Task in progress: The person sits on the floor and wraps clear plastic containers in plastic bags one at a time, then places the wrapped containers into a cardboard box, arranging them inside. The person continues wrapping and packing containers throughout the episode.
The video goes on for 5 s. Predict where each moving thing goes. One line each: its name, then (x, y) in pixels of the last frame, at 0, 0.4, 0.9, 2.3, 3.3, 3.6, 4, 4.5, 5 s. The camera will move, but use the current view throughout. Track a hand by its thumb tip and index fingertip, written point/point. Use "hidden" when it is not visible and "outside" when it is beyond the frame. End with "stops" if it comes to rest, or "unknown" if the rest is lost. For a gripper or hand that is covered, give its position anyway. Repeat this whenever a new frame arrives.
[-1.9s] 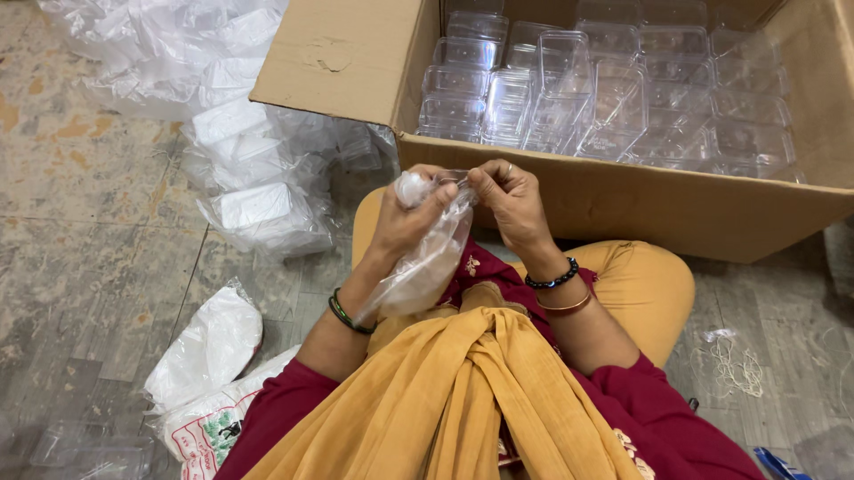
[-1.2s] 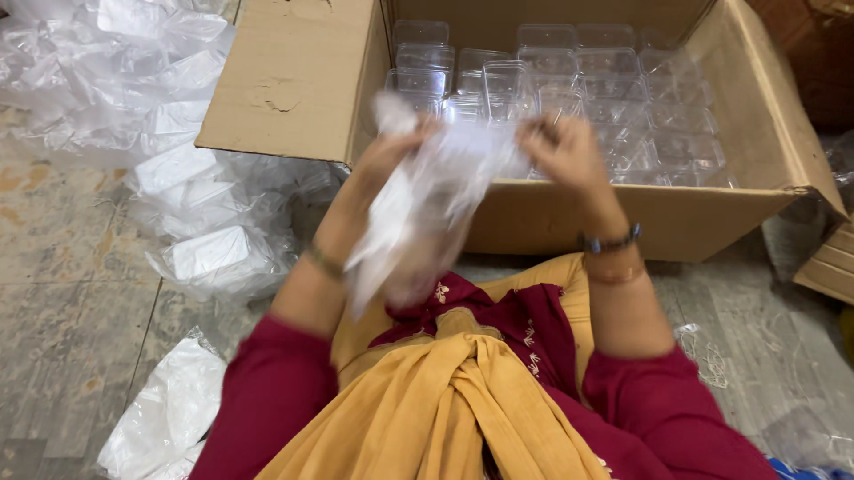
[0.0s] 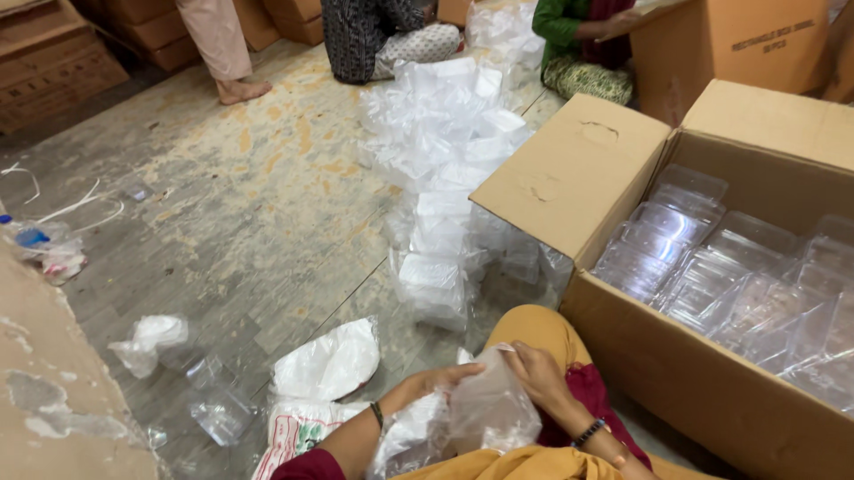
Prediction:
bunch of thin plastic bags: (411, 433) (422, 417) (417, 371) (582, 414) (585, 429) (589, 428) (567, 379) (707, 391) (460, 417)
clear plastic container: (491, 407) (442, 344) (426, 326) stops
thin clear plastic bag: (491, 400) (442, 348) (428, 328) stops
clear plastic container: hidden hidden hidden (772, 339) (772, 339) (772, 339) (772, 339) (822, 334) (514, 368)
thin clear plastic bag: hidden hidden hidden (607, 404) (606, 422) (614, 414) (661, 441) (804, 337) (513, 373)
left hand: (476, 385)/(492, 360) (426, 326)/(446, 351) (410, 305)/(391, 304) (631, 356)/(624, 358) (633, 374)/(624, 384) (628, 374)/(610, 382) (642, 340)/(665, 349) (834, 289)/(850, 307) (491, 330)/(506, 351)
right hand: (508, 350)/(512, 354) (499, 358)/(501, 355) (505, 347)/(506, 344) (677, 376)/(665, 376) (670, 396)/(664, 400) (680, 406)/(677, 410) (806, 452)/(805, 428) outside (543, 356)/(541, 360)

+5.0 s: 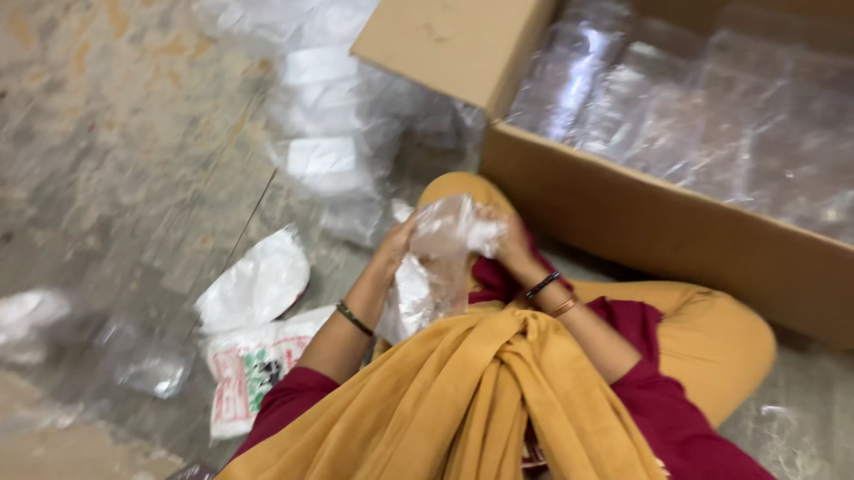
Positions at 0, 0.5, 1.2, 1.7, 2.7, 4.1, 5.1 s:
bunch of thin plastic bags: (411, 291) (348, 281) (358, 300) (369, 257) (368, 172) (421, 177) (384, 238)
clear plastic container: (451, 233) (351, 176) (336, 155) (322, 129) (346, 81) hidden hidden
thin clear plastic bag: (451, 237) (356, 182) (337, 160) (321, 134) (345, 86) hidden hidden
pile of bagged containers: (320, 73) (320, 73) (320, 73) (301, 57) outside outside outside
left hand: (420, 203)/(440, 219) (300, 171)/(312, 168) (342, 223)/(351, 237) (328, 171)/(320, 191) (325, 81)/(370, 109) (423, 102)/(428, 105) (355, 171)/(366, 174)
right hand: (476, 215)/(475, 219) (433, 220)/(441, 220) (428, 222)/(438, 220) (306, 202)/(259, 133) (349, 90)/(325, 36) (421, 103)/(444, 90) (380, 165)/(397, 147)

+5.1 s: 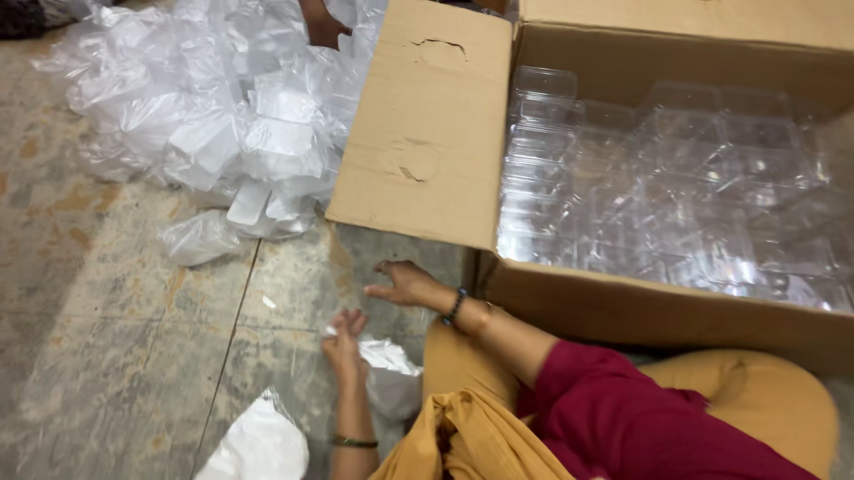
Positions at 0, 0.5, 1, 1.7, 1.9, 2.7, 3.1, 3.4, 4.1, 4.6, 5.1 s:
bunch of thin plastic bags: (387, 373) (519, 376) (616, 414) (607, 432) (597, 434) (516, 321) (555, 269) (556, 279) (433, 446) (356, 444) (402, 308)
clear plastic container: hidden hidden hidden hidden hidden hidden (594, 206) (593, 212) (433, 349) (359, 345) (325, 255)
thin clear plastic bag: hidden hidden (644, 374) (636, 397) (627, 405) (591, 294) (589, 229) (586, 233) (431, 354) (360, 350) (325, 257)
left hand: (337, 308)/(346, 304) (486, 294)/(502, 279) (642, 353)/(632, 337) (635, 372)/(633, 370) (649, 375)/(622, 383) (571, 231)/(584, 226) (589, 188)/(595, 190) (583, 195)/(593, 201) (444, 329)/(462, 328) (316, 348)/(341, 339) (358, 250)/(374, 244)
right hand: (366, 297)/(375, 268) (526, 373)/(532, 355) (682, 364)/(675, 353) (697, 372)/(679, 372) (664, 373)/(651, 365) (653, 256)/(644, 248) (621, 188)/(615, 187) (617, 179)/(620, 184) (478, 332)/(481, 340) (456, 354)/(465, 349) (469, 331)/(473, 326)

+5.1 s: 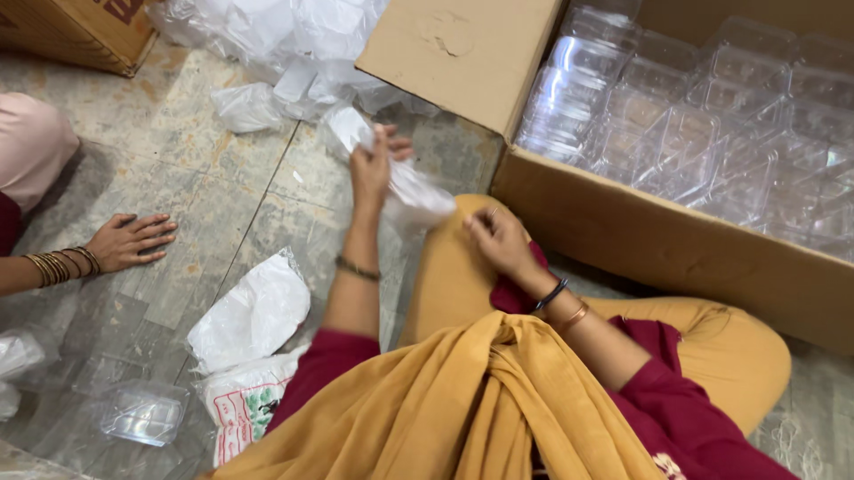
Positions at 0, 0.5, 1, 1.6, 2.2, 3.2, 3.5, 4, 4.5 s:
bunch of thin plastic bags: (411, 189) (463, 261) (511, 287) (535, 209) (549, 252) (532, 246) (530, 261) (541, 174) (526, 212)
thin clear plastic bag: hidden hidden (541, 266) (667, 324) (678, 295) (560, 156) (585, 164) (643, 143) (608, 138)
left hand: (379, 122)/(396, 126) (481, 194)/(475, 176) (538, 219)/(529, 236) (628, 118)/(628, 113) (649, 201)/(638, 206) (599, 150)/(610, 140) (602, 161)/(614, 144) (615, 92)/(623, 99) (562, 89)/(584, 107)
right hand: (466, 219)/(472, 218) (496, 217)/(494, 195) (576, 220)/(565, 229) (682, 189)/(685, 192) (687, 186)/(687, 185) (733, 154)/(673, 138) (653, 161)/(641, 165) (691, 143)/(688, 135) (678, 100)/(661, 116)

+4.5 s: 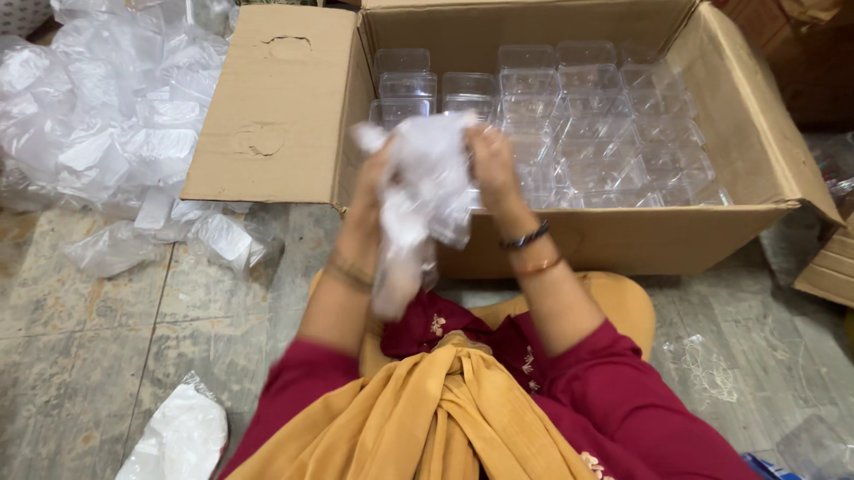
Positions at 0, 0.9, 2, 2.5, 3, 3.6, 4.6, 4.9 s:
bunch of thin plastic bags: (400, 253) (284, 426) (333, 305) (405, 329) (412, 336) (492, 206) (311, 416) (293, 417)
clear plastic container: (434, 163) (326, 335) (216, 231) stops
thin clear plastic bag: (434, 171) (320, 339) (217, 232) stops
clear plastic container: hidden hidden hidden hidden (537, 177) (538, 140) (348, 333) (289, 317)
thin clear plastic bag: hidden hidden (350, 259) (420, 291) (442, 300) (523, 137) (349, 337) (292, 319)
left hand: (384, 144)/(410, 151) (266, 322)/(299, 315) (322, 254)/(325, 243) (406, 258)/(403, 255) (428, 264)/(430, 282) (531, 111)/(539, 116) (330, 305)/(349, 326) (240, 321)/(264, 310)
right hand: (467, 127)/(462, 141) (334, 304)/(353, 302) (359, 260)/(366, 249) (437, 252)/(432, 246) (458, 251)/(457, 256) (550, 132)/(559, 142) (363, 283)/(373, 284) (337, 287)/(348, 283)

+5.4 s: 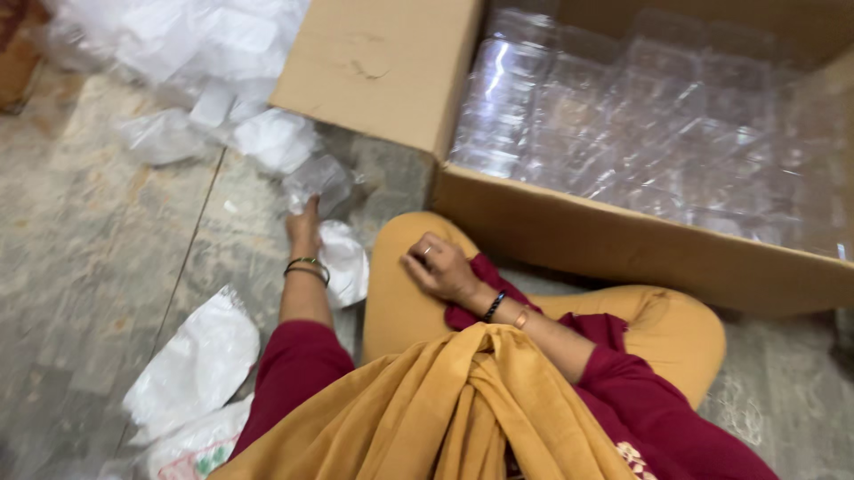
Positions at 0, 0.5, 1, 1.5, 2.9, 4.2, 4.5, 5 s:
bunch of thin plastic bags: (343, 260) (361, 245) (443, 106) (457, 137) (464, 142) (452, 111) (443, 117) (458, 108)
clear plastic container: hidden hidden hidden hidden hidden (661, 68) (741, 176) (619, 163)
clear plastic container: hidden hidden hidden hidden hidden (542, 92) (547, 91) (566, 67)
left hand: (317, 181)/(310, 192) (372, 160)/(372, 168) (529, 72)/(527, 62) (510, 87)/(497, 82) (477, 75)/(473, 69) (531, 112)/(514, 51) (532, 113)/(517, 57) (544, 98)/(528, 53)
right hand: (405, 260)/(414, 257) (426, 278)/(424, 269) (605, 104)/(614, 93) (556, 142)/(569, 115) (613, 105)/(654, 73) (681, 78)/(719, 42) (710, 201)/(776, 202) (608, 181)/(657, 167)

